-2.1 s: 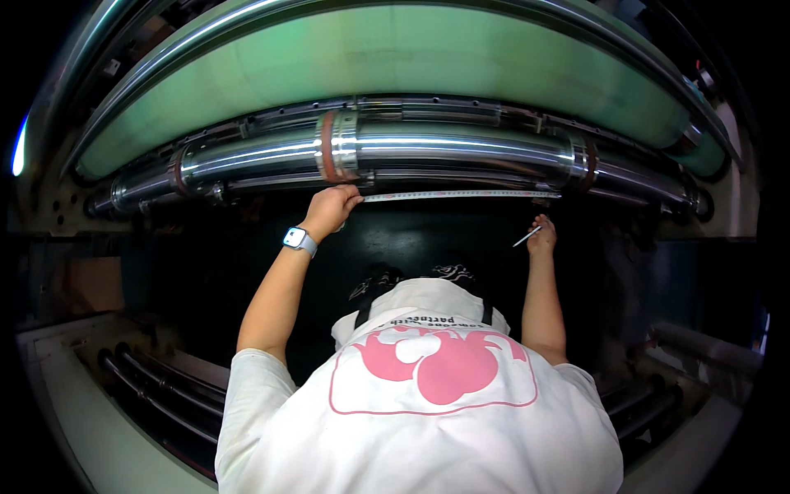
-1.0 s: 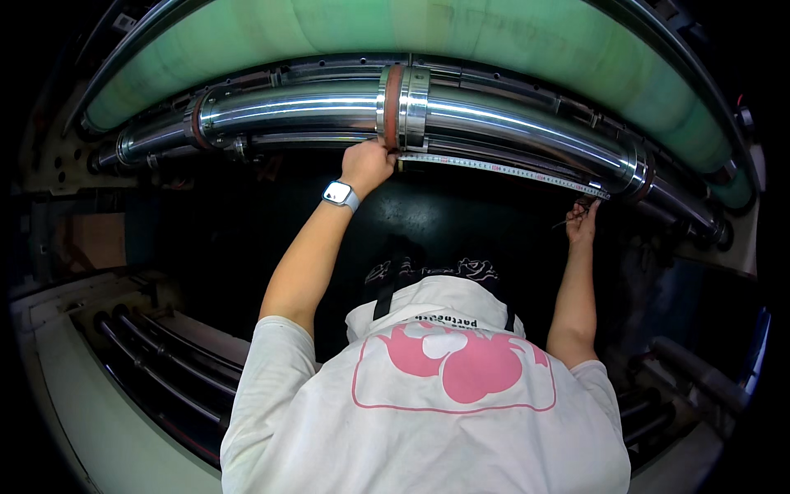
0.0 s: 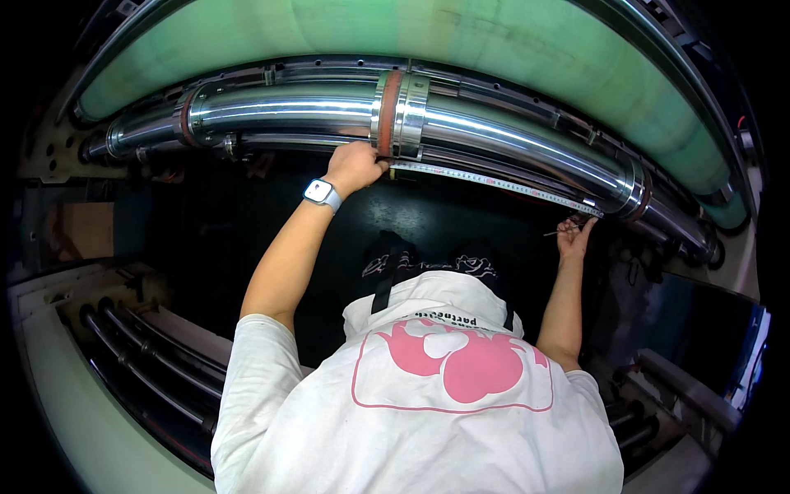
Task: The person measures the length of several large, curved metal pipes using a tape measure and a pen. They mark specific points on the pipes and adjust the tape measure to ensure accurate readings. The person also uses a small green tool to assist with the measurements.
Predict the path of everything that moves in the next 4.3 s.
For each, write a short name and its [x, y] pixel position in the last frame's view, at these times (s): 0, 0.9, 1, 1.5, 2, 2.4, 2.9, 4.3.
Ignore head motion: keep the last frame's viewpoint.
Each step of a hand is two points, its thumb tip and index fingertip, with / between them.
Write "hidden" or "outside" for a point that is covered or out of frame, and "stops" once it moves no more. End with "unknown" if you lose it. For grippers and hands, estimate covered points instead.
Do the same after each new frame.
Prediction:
silver hex key: [557, 232] [561, 229] [561, 229] [564, 230] [566, 231] [568, 231] [568, 240] [566, 248]

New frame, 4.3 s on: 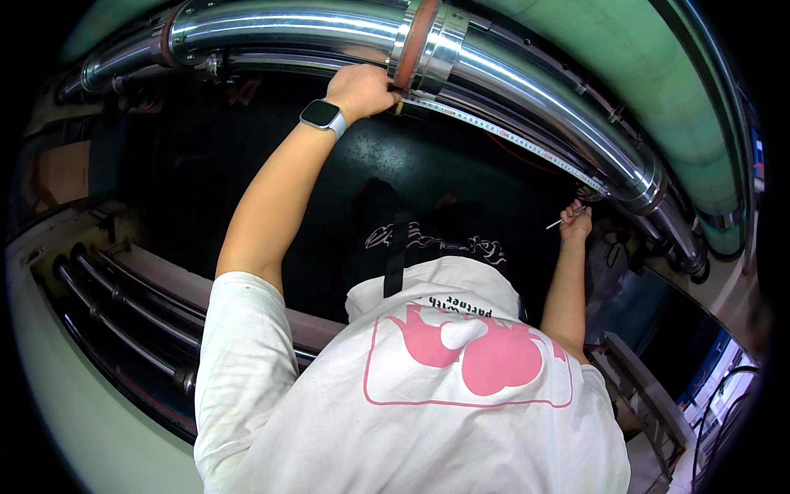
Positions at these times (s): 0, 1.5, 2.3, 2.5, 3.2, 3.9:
green tape measure: [496, 130] [495, 125] [487, 120] [487, 120] [471, 178] [276, 219]
silver hex key: [562, 220] [577, 196] [588, 189] [581, 194] [600, 220] [585, 206]
left hand: [398, 96]/[391, 90] [394, 90]/[394, 84] [391, 87]/[392, 75] [390, 84]/[390, 74] [411, 155]/[377, 155] [311, 196]/[287, 198]
right hand: [589, 205]/[576, 201] [575, 202]/[576, 202] [584, 194]/[586, 194] [577, 200]/[581, 203] [598, 228]/[596, 222] [573, 202]/[577, 203]

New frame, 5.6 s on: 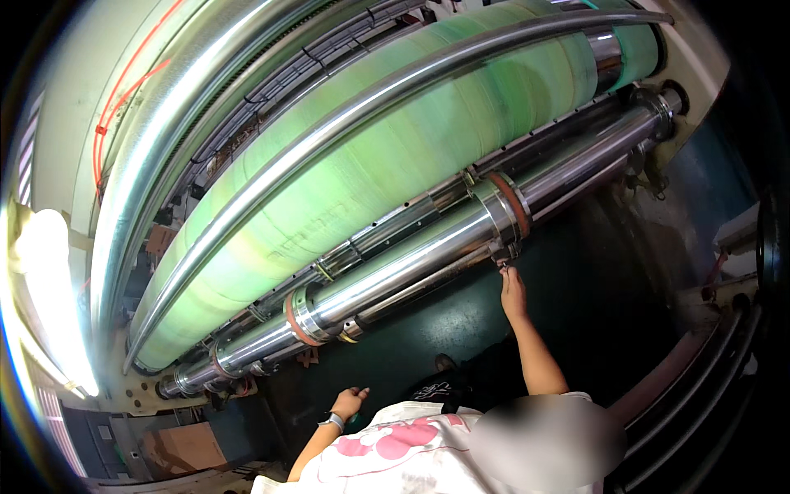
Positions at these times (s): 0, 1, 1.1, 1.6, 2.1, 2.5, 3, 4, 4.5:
green tape measure: [352, 416] [454, 223] [454, 222] [454, 222] [454, 221] [457, 223] [455, 232] [449, 251] hidden
silver hex key: [506, 268] [469, 165] [467, 166] [463, 170] [469, 169] [472, 168] [481, 173] [494, 179] [501, 182]
left hand: [367, 389]/[360, 393] [459, 195]/[467, 186] [460, 196]/[468, 188] [459, 193]/[470, 177] [460, 193]/[471, 175] [460, 194]/[466, 178] [465, 190]/[469, 181] [478, 217]/[464, 181] [504, 233]/[469, 192]
right hand: [506, 272]/[505, 271] [488, 162]/[489, 164] [485, 164]/[488, 166] [476, 167]/[479, 168] [485, 162]/[490, 160] [487, 165]/[493, 162] [489, 160]/[505, 163] [503, 217]/[506, 190] [482, 184]/[477, 161]

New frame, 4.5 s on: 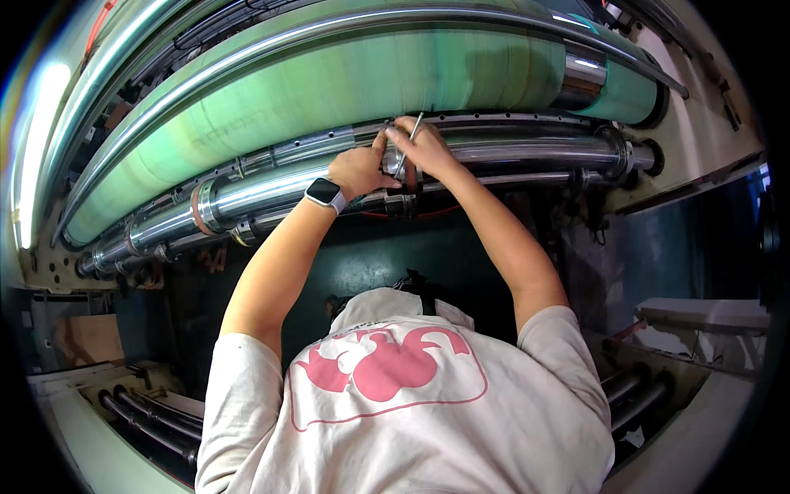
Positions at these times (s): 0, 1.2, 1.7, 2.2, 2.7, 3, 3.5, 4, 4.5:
green tape measure: hidden hidden hidden hidden hidden hidden [291, 303] [252, 342] [224, 331]
silver hex key: [411, 140] [403, 139] [402, 132] [405, 136] [405, 197] [405, 191] [419, 193] [269, 264] [186, 285]
left hand: [396, 185]/[379, 139] [391, 191]/[376, 176] [388, 190]/[377, 171] [390, 190]/[379, 162] [385, 191]/[378, 136] [332, 230]/[320, 205] [304, 280]/[297, 273] [249, 319]/[248, 321] [218, 303]/[222, 307]
right hand: [389, 134]/[397, 115] [389, 142]/[389, 138] [387, 139]/[389, 135] [388, 140]/[389, 131] [417, 199]/[418, 206] [408, 199]/[415, 205] [423, 192]/[424, 198] [273, 272]/[278, 273] [191, 290]/[196, 289]

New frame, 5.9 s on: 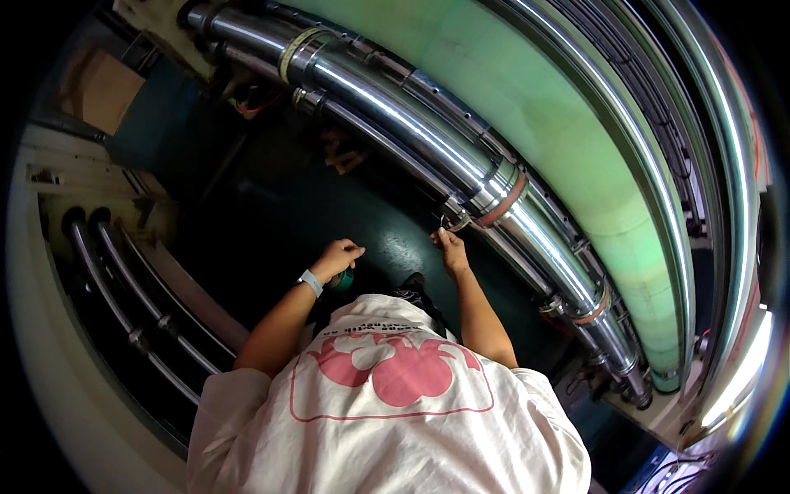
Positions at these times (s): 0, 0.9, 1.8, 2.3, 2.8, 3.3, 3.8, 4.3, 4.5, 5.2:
green tape measure: [342, 279] [426, 236] [428, 203] [425, 204] [423, 203] [426, 203] [428, 203] [430, 203] [429, 202] [421, 216]
silver hex key: [442, 224] [455, 239] hidden hidden hidden hidden hidden hidden hidden hidden
left hand: [363, 250]/[359, 255] [451, 196]/[457, 203] [442, 164]/[455, 176] [425, 152]/[445, 158] [424, 152]/[444, 159] [432, 155]/[450, 164] [439, 160]/[456, 172] [448, 171]/[460, 187] [449, 175]/[460, 192] [449, 192]/[450, 204]
right hand: [440, 228]/[434, 237] [464, 242]/[476, 242] [511, 194]/[507, 186] [517, 197]/[513, 198] [517, 193]/[509, 185] [509, 190]/[500, 178] [512, 177]/[503, 171] [513, 184]/[505, 169] [514, 189]/[503, 171] [514, 180]/[504, 169]

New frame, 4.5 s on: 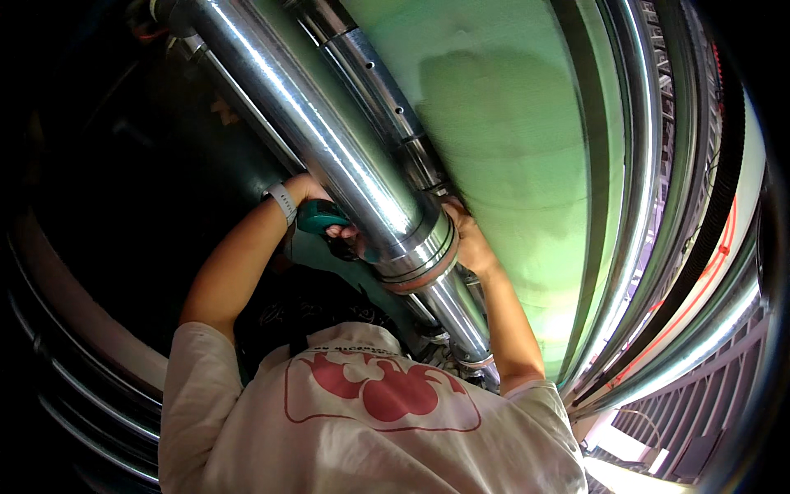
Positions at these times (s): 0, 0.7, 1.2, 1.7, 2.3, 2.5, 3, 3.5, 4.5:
green tape measure: [321, 217] [308, 242] [305, 241] [303, 240] [305, 242] [307, 243] [313, 270] [331, 267] [372, 309]
left hand: [356, 186]/[364, 212] [351, 214]/[349, 231] [343, 206]/[341, 228] [344, 208]/[343, 229] [344, 204]/[344, 223] [345, 197]/[345, 215] [342, 232]/[344, 222] [349, 221]/[356, 216] [364, 238]/[388, 261]
right hand: [435, 228]/[429, 200] [437, 211]/[429, 194] [426, 200]/[416, 191] [429, 203]/[415, 202] [440, 198]/[410, 201] [441, 193]/[411, 195] [445, 197]/[410, 200] [435, 186]/[408, 186] [435, 197]/[422, 189]

